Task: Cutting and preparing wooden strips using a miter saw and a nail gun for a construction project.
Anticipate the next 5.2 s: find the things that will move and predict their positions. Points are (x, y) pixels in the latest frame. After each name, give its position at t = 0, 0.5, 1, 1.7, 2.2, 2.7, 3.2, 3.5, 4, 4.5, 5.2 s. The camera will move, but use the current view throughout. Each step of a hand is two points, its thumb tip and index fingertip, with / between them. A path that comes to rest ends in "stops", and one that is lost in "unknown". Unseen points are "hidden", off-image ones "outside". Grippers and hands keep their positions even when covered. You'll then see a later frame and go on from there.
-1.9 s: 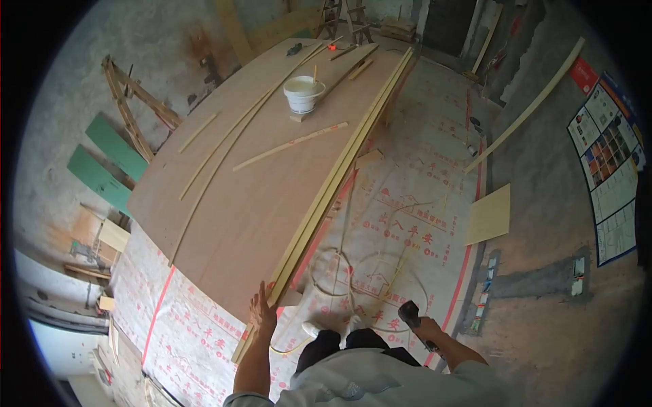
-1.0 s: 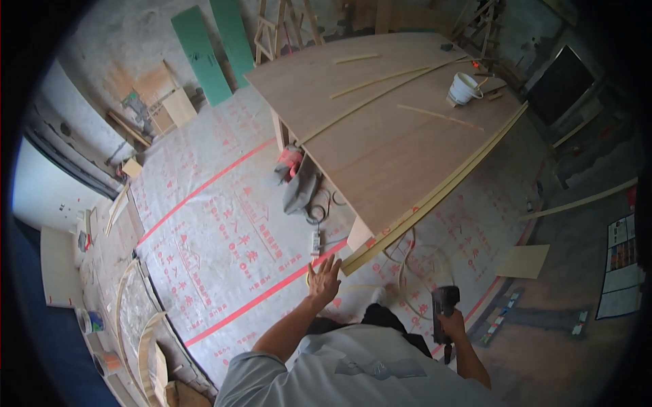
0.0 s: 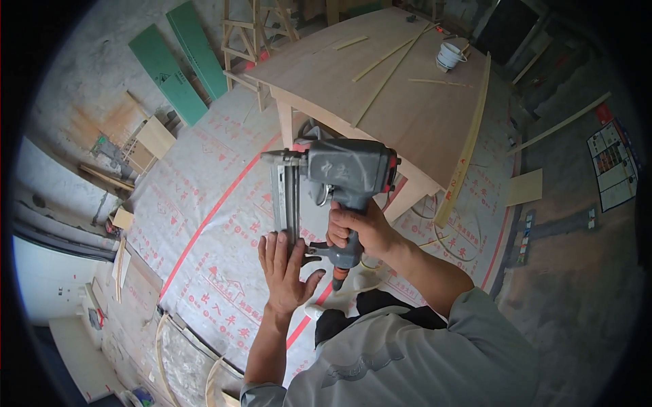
grey pneumatic nail gun: (336, 188) (310, 162) (301, 126) (224, 104) (250, 108) (304, 130) hidden hidden hidden (223, 115) (221, 115)
left hand: (320, 267)/(299, 240) (280, 218)/(268, 191) (223, 190)/(217, 178) (221, 84)/(232, 86) (244, 100)/(255, 99) (269, 88)/(268, 88) (303, 75)/(306, 75) (293, 60)/(295, 60) outside outside outside
right hand: (329, 219)/(333, 216) (314, 166)/(313, 174) (305, 133)/(306, 144) (214, 116)/(217, 116) (249, 124)/(254, 112) (297, 139)/(309, 137) (187, 264)/(187, 272) (183, 188)/(183, 195) (221, 133)/(223, 139) (233, 107)/(233, 113) (227, 109)/(226, 115)

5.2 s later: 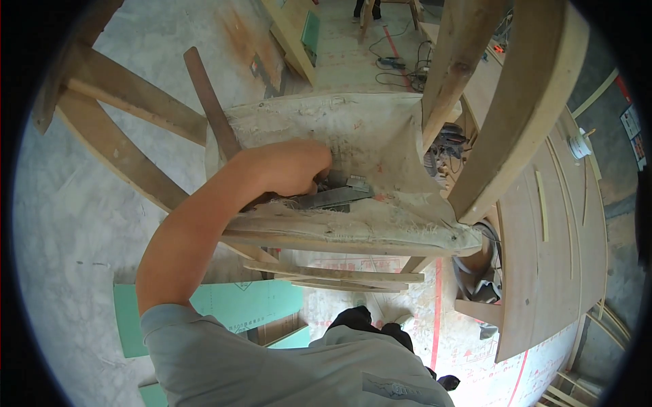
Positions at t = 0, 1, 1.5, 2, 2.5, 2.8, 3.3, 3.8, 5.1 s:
grey pneumatic nail gun: (448, 384) (444, 362) (443, 360) (447, 355) (442, 353) (443, 352) (446, 351) (446, 351) (517, 392)
long strip of silver nails: hidden hidden hidden hidden hidden hidden (332, 180) (333, 111) hidden
left hand: (309, 187)/(315, 176) (329, 214)/(350, 184) (325, 191)/(347, 171) (330, 193)/(349, 180) (327, 179)/(344, 161) (328, 177)/(336, 161) (314, 179)/(306, 174) (330, 113)/(342, 81) (514, 359)/(512, 357)
right hand: (437, 370)/(438, 372) (430, 371)/(431, 374) (433, 368)/(434, 370) (435, 366)/(437, 367) (431, 366)/(435, 365) (431, 365)/(435, 364) (435, 365)/(438, 365) (435, 365)/(437, 366) (508, 386)/(501, 389)

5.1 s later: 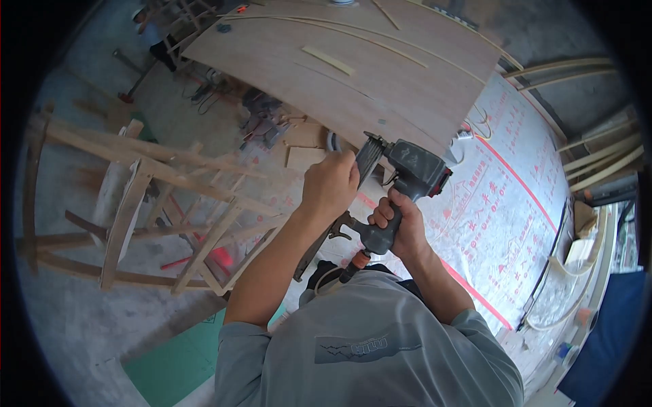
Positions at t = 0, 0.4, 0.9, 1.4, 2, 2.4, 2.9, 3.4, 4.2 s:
grey pneumatic nail gun: (399, 183) (418, 202) (424, 199) (445, 177) (414, 114) (408, 111) stops
left hand: (355, 166)/(348, 167) (374, 196)/(370, 209) (347, 217)/(346, 200) (373, 165)/(368, 155) (240, 236)/(225, 228) (282, 239)/(280, 229) (347, 170)/(349, 168) (487, 218)/(487, 211) (493, 157)/(490, 151)
right hand: (394, 190)/(395, 202) (411, 205)/(409, 215) (425, 199)/(426, 209) (435, 184)/(434, 193) (408, 130)/(418, 123) (405, 133)/(412, 119) (458, 300)/(460, 304) (499, 297)/(496, 297) (540, 158)/(537, 162)

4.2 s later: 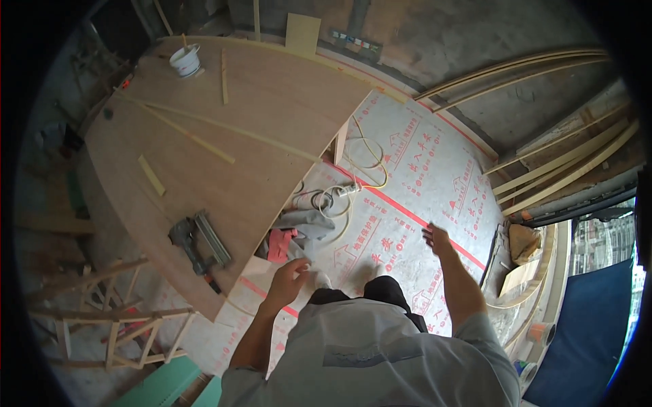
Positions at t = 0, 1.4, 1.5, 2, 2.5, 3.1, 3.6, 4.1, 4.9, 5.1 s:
bundle of long wooden strips: (321, 61) (401, 65) (417, 80) (431, 146) (442, 193) (365, 215) (288, 191) (146, 254) (102, 210) (111, 198)
left hand: (306, 274)/(305, 264) (338, 88)/(347, 92) (334, 70)/(347, 73) (426, 135)/(425, 133) (489, 189)/(471, 157) (370, 311)/(227, 259) (261, 354)/(185, 298) (132, 337)/(135, 334) (60, 214)/(69, 197) (63, 195)/(69, 179)
right hand: (429, 222)/(426, 225) (539, 173)/(533, 169) (561, 217)/(556, 211) (523, 296)/(520, 292) (469, 292)/(474, 276) (382, 335)/(384, 300) (303, 346)/(295, 312) (177, 359)/(188, 328) (132, 270)/(130, 247) (121, 244)/(119, 223)

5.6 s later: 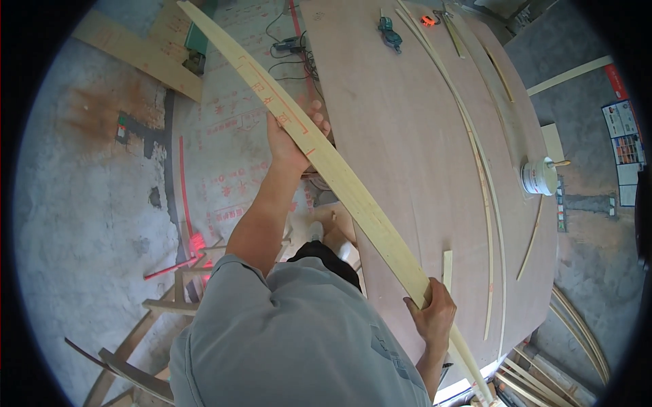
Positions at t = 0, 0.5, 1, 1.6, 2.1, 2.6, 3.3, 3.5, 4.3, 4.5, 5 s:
bundle of long wooden strips: (344, 183) (312, 119) (274, 74) (266, 92) (260, 114) (289, 122) (311, 119) (307, 109) (305, 110) (307, 114) (310, 120)
left hand: (271, 108)/(304, 97) (246, 70)/(273, 63) (260, 66)/(278, 65) (258, 93)/(276, 94) (251, 76)/(263, 75) (274, 79)/(282, 80) (299, 82)/(304, 83) (302, 102)/(310, 100) (315, 149)/(322, 148) (314, 149)/(321, 146) (314, 147)/(326, 145)
right hand: (407, 303)/(428, 282) (395, 235)/(412, 213) (331, 156)/(349, 138) (259, 103)/(277, 100) (279, 229)/(280, 250) (306, 184)/(309, 197) (325, 170)/(329, 182) (326, 175)/(332, 185) (325, 175)/(328, 183) (323, 175)/(329, 183) (322, 171)/(328, 177)

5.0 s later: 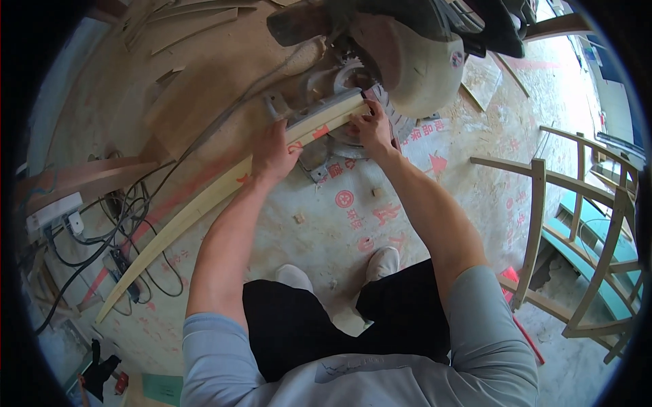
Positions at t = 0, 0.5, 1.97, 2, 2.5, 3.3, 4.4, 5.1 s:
bundle of long wooden strips: (232, 181) (227, 186) (224, 188) (224, 188) (222, 187) (220, 189) outside hidden
miter saw: (377, 66) (383, 66) (383, 91) (381, 90) (380, 92) (384, 98) (367, 88) (367, 88)
left hand: (298, 149)/(287, 118) (303, 153)/(285, 146) (301, 149)/(279, 139) (302, 150)/(280, 140) (303, 151)/(283, 139) (305, 149)/(284, 137) outside/(292, 403) unknown
right hand: (353, 114)/(362, 102) (483, 25)/(487, 15) (503, 68)/(472, 63) (502, 69)/(472, 63) (500, 79)/(472, 72) (493, 109)/(471, 94) (513, 353)/(486, 338) unknown

